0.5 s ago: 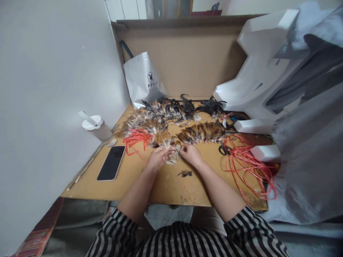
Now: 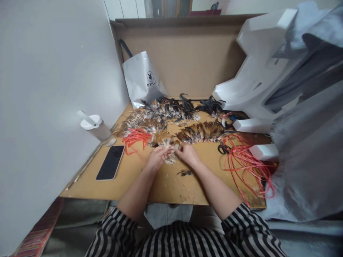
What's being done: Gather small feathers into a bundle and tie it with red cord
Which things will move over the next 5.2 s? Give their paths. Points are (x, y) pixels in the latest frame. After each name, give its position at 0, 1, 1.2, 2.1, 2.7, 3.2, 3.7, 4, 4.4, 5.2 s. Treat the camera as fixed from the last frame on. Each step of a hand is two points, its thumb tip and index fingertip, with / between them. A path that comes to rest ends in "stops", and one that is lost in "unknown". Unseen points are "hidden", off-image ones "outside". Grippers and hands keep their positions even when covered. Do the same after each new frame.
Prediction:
right hand: (176, 150)/(180, 152) (180, 150)/(180, 151) (179, 146)/(181, 147) (175, 145)/(173, 145) (175, 145)/(178, 147) (173, 146)/(175, 148) (173, 147)/(175, 148) (173, 147)/(174, 148) (173, 147)/(174, 148) (183, 149)/(180, 148)

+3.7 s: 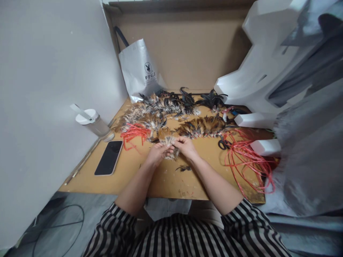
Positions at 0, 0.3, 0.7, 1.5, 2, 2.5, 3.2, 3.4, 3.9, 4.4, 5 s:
small brown and white feather bundle: (167, 137) (167, 137) (165, 136) (166, 137) (165, 137) (165, 138) (166, 138) (167, 138) (169, 138) (169, 139) (172, 142)
left hand: (171, 145)/(172, 146) (172, 146)/(173, 148) (170, 144)/(171, 145) (172, 146)/(172, 148) (172, 145)/(172, 148) (170, 145)/(171, 147) (171, 145)/(172, 145) (171, 145)/(172, 146) (172, 146)/(172, 148) (173, 147)/(174, 152) (177, 152)/(177, 156)
right hand: (171, 142)/(173, 143) (171, 142)/(173, 143) (172, 143)/(173, 143) (182, 144)/(179, 143) (189, 149)/(184, 147) unknown

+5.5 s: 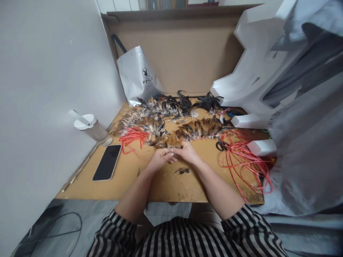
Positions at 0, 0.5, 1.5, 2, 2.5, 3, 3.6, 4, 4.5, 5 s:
small brown and white feather bundle: (172, 143) (171, 144) (168, 143) (119, 138) (111, 144) (162, 144) (158, 140) (156, 139) (153, 136) (159, 140)
short piece of red cord: (135, 153) (135, 153) (135, 153) (141, 152) (147, 151) (172, 150) (172, 146) (171, 143) stops
left hand: (175, 154)/(175, 156) (175, 155)/(175, 159) (173, 152)/(173, 158) (131, 145)/(133, 144) (124, 149)/(126, 147) (167, 151)/(170, 152) (163, 147)/(165, 147) (163, 147)/(164, 147) (161, 144)/(163, 143) (166, 147)/(168, 146)

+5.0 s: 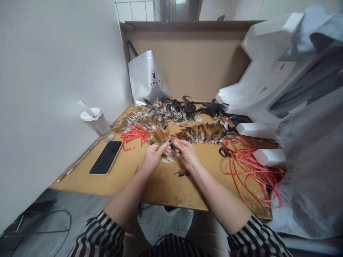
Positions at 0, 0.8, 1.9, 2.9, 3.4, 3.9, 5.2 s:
small brown and white feather bundle: (160, 137) (161, 137) (162, 136) (159, 137) (140, 132) (129, 130) (124, 131)
short piece of red cord: (171, 143) (172, 143) (173, 144) (171, 146) (171, 136) (161, 138) (157, 139)
left hand: (167, 145)/(169, 145) (168, 146)/(170, 146) (168, 146)/(171, 145) (168, 146)/(168, 146) (148, 140)/(147, 140) (135, 140)/(134, 143) (133, 141)/(130, 141)
right hand: (175, 142)/(174, 142) (176, 142)/(176, 142) (174, 143)/(174, 145) (173, 150)/(173, 150) (196, 134)/(198, 134) (190, 138)/(191, 139) (189, 139)/(190, 139)

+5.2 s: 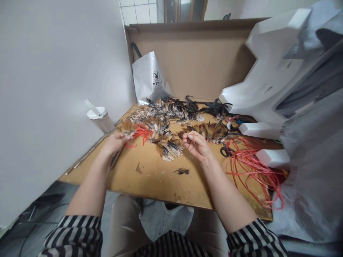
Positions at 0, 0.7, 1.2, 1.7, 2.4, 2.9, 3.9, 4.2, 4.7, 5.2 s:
small brown and white feather bundle: (127, 128) (149, 130) (167, 132) (172, 136) (168, 135) (169, 134) (173, 148) (172, 150) (176, 152) (183, 141)
short piece of red cord: (158, 136) (155, 134) (181, 141) (180, 142) (174, 145) (176, 145) (172, 154) (172, 156) (175, 157) (179, 150)
right hand: (189, 137)/(190, 137) (189, 137)/(189, 137) (185, 138)/(186, 139) (182, 139)/(183, 140) (177, 146)/(174, 143) (178, 146)/(177, 149) (172, 156)/(174, 160) (174, 154)/(175, 157) (178, 153)/(178, 156) (179, 148)/(180, 150)

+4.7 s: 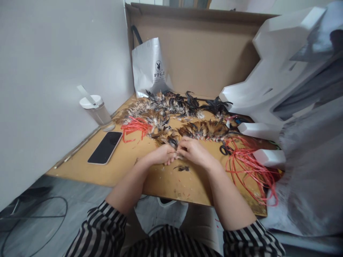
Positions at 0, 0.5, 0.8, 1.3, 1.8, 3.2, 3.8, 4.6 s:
small brown and white feather bundle: (177, 148) (186, 137) (176, 129) (176, 143) (185, 134) (186, 151) (192, 151) (181, 138)
short piece of red cord: (176, 153) (182, 146) (175, 140) (178, 141) (182, 143) (182, 152) (184, 146) (181, 143)
left hand: (180, 156)/(174, 162) (182, 149)/(179, 155) (175, 138)/(174, 143) (176, 148)/(174, 154) (180, 145)/(180, 150) (183, 155)/(183, 159) (183, 151)/(182, 154) (179, 145)/(177, 149)
right hand: (180, 150)/(180, 153) (182, 144)/(182, 147) (178, 142)/(176, 144) (178, 146)/(179, 150) (182, 143)/(183, 144) (183, 151)/(183, 154) (185, 146)/(186, 148) (180, 142)/(183, 143)

